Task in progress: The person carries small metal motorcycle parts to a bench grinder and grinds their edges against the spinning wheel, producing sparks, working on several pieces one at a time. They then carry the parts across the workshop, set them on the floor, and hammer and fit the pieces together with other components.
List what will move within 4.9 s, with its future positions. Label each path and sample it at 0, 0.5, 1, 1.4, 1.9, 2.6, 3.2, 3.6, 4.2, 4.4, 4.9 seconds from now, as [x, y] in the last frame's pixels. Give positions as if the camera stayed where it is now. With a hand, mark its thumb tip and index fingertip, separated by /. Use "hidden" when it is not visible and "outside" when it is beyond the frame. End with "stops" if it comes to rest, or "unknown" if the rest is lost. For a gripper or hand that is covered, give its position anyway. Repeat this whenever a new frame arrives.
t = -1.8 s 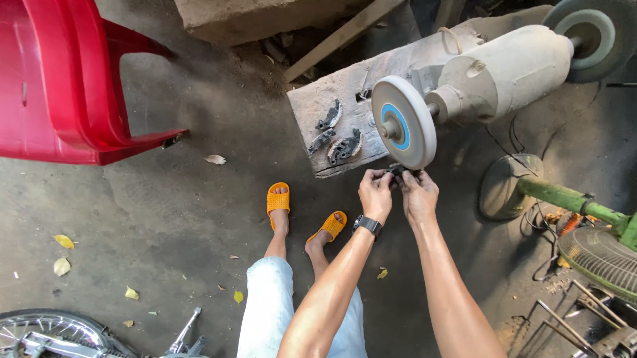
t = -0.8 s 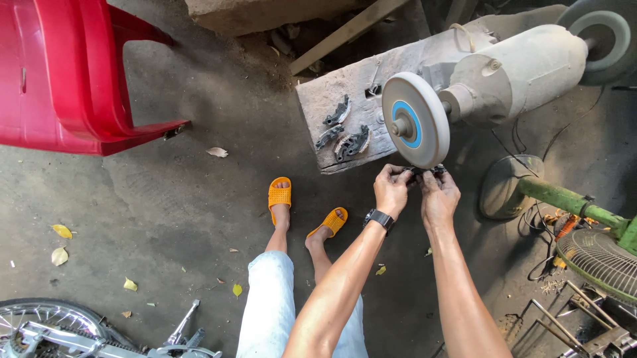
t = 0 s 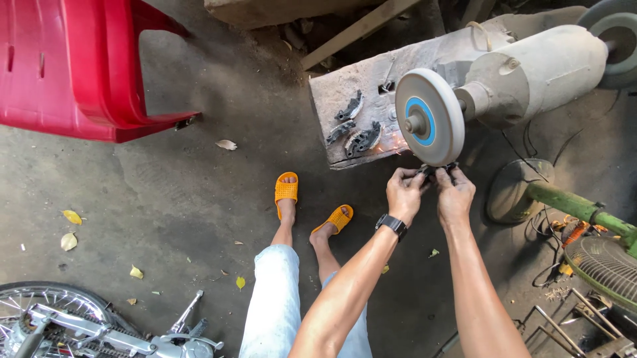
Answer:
curved metal clutch shoe: [436, 168] [409, 177] [410, 190] [417, 171] [435, 170] [437, 171] [424, 167] [431, 168] [429, 167] [425, 167] [436, 170]
left hand: [421, 174]/[419, 174] [402, 192]/[394, 188] [409, 193]/[405, 182] [413, 174]/[413, 168] [431, 170]/[433, 166] [435, 171]/[435, 165] [423, 169]/[424, 163] [431, 169]/[431, 163] [427, 170]/[427, 163] [423, 168]/[425, 162] [431, 170]/[432, 162]
right hand: [440, 169]/[439, 162] [414, 181]/[409, 174] [427, 202]/[427, 192] [434, 177]/[434, 173] [452, 175]/[454, 171] [455, 175]/[456, 173] [445, 173]/[445, 170] [451, 174]/[452, 172] [448, 173]/[449, 170] [444, 173]/[445, 170] [452, 172]/[455, 168]

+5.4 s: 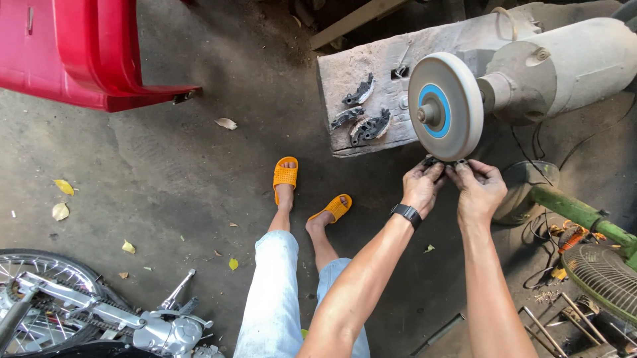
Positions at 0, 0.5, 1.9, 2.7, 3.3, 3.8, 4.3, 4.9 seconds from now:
curved metal clutch shoe: [444, 162] [386, 177] [366, 104] stops
curved metal clutch shoe: [346, 117] [346, 117] [320, 127] [422, 169] [432, 163] [442, 163] [419, 163] [415, 177]
left hand: [438, 165]/[439, 158] [378, 180]/[381, 160] [319, 139]/[317, 137] [409, 174]/[405, 169] [420, 162]/[417, 162] [427, 163]/[426, 162] [411, 170]/[406, 169] [416, 178]/[415, 171]
right hand: [461, 165]/[469, 162] [399, 190]/[404, 175] [356, 130]/[346, 130] [427, 173]/[426, 165] [438, 164]/[438, 158] [447, 165]/[448, 158] [425, 162]/[421, 159] [431, 192]/[433, 181]

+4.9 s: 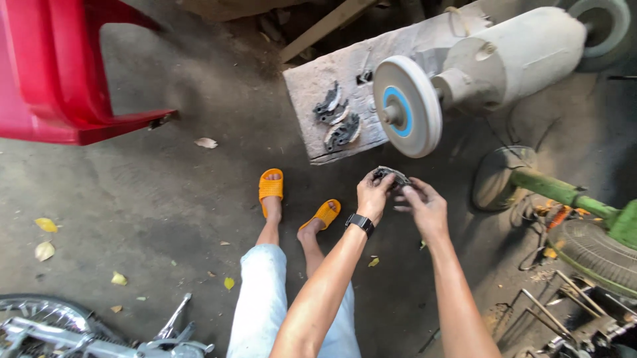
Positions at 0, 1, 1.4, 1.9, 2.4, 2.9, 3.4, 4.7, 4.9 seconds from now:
curved metal clutch shoe: [392, 176] [413, 160] [417, 162] [413, 160] [372, 170] [355, 171] [342, 147] [328, 109] [328, 109]
curved metal clutch shoe: [337, 135] [337, 135] [337, 135] [337, 135] [337, 135] [333, 134] [300, 141] [393, 160] [394, 161]
left hand: [393, 177]/[392, 170] [410, 161]/[413, 156] [414, 161]/[416, 156] [408, 161]/[410, 156] [367, 176]/[368, 156] [331, 149]/[319, 135] [299, 148]/[291, 149] [387, 164]/[385, 160] [384, 163]/[382, 162]
right hand: [408, 189]/[409, 178] [428, 165]/[429, 160] [433, 167]/[433, 162] [428, 162]/[435, 159] [390, 182]/[393, 176] [364, 182]/[357, 183] [346, 158]/[342, 161] [403, 162]/[401, 156] [402, 161]/[400, 155]

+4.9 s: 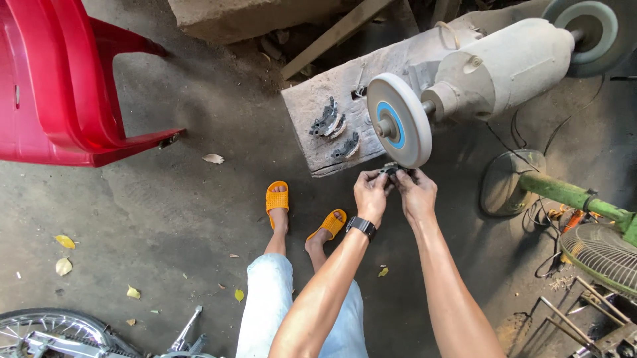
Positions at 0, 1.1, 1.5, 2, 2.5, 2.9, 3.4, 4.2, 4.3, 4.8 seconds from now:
curved metal clutch shoe: [393, 170] [416, 170] [421, 171] [419, 171] [417, 172] [392, 178] [392, 193] [403, 165] [405, 166] [416, 166]
left hand: [383, 172]/[382, 171] [400, 172]/[399, 171] [405, 175]/[402, 173] [405, 178]/[402, 176] [408, 181]/[403, 179] [388, 194]/[381, 190] [390, 195]/[389, 184] [400, 166]/[403, 161] [403, 166]/[405, 162] [411, 167]/[413, 164]
right hand: [400, 170]/[399, 164] [418, 170]/[419, 164] [421, 170]/[421, 164] [419, 167]/[417, 164] [420, 168]/[416, 170] [398, 180]/[390, 176] [410, 203]/[411, 191] [420, 167]/[422, 164] [422, 167]/[425, 164] [429, 169]/[432, 165]

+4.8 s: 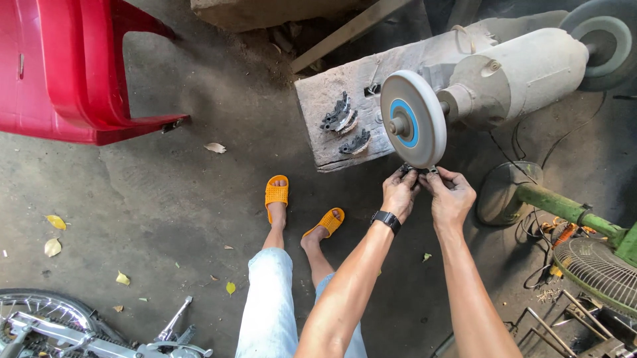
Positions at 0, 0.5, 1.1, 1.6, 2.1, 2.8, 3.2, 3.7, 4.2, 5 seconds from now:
curved metal clutch shoe: [347, 123] [347, 123] [347, 123] [347, 123] [347, 123] [347, 123] [347, 123] [344, 112] [332, 161] outside
curved metal clutch shoe: [336, 120] [336, 120] [336, 120] [336, 120] [336, 120] [336, 120] [336, 120] [317, 92] [248, 144] outside
curved metal clutch shoe: [418, 170] [415, 169] [410, 170] [396, 174] [367, 214] [322, 236] [308, 124] [311, 90] [233, 145] outside
curved metal clutch shoe: [339, 107] [339, 107] [339, 107] [339, 107] [339, 107] [339, 107] [339, 107] [325, 88] [255, 145] outside
curved metal clutch shoe: [356, 143] [356, 143] [356, 143] [356, 143] [356, 143] [356, 143] [353, 139] [352, 125] [329, 166] outside
left hand: [414, 170]/[416, 167] [413, 172]/[414, 164] [409, 174]/[408, 166] [391, 181]/[390, 171] [373, 209]/[367, 203] [328, 225]/[324, 218] [325, 130]/[313, 119] [321, 103]/[314, 89] [241, 140]/[246, 141] outside
right hand: [433, 174]/[436, 170] [433, 168]/[439, 166] [428, 170]/[435, 166] [415, 179]/[420, 173] [447, 168]/[455, 155] [353, 227]/[348, 228] [340, 144]/[354, 147] [342, 121]/[349, 129] [324, 158]/[333, 159] outside

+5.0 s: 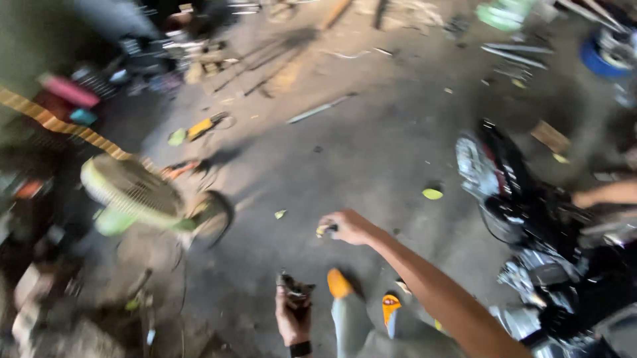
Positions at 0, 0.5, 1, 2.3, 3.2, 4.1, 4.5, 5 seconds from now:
curved metal clutch shoe: [326, 230] [339, 97] outside outside outside outside outside outside
curved metal clutch shoe: [295, 289] [332, 123] outside outside outside outside outside outside
curved metal clutch shoe: [295, 294] [330, 130] [356, 4] outside outside outside outside outside
curved metal clutch shoe: [298, 285] [334, 121] outside outside outside outside outside outside
curved metal clutch shoe: [330, 232] [342, 98] outside outside outside outside outside outside
right hand: [333, 235]/[322, 225] [339, 113]/[335, 102] outside outside outside outside outside outside

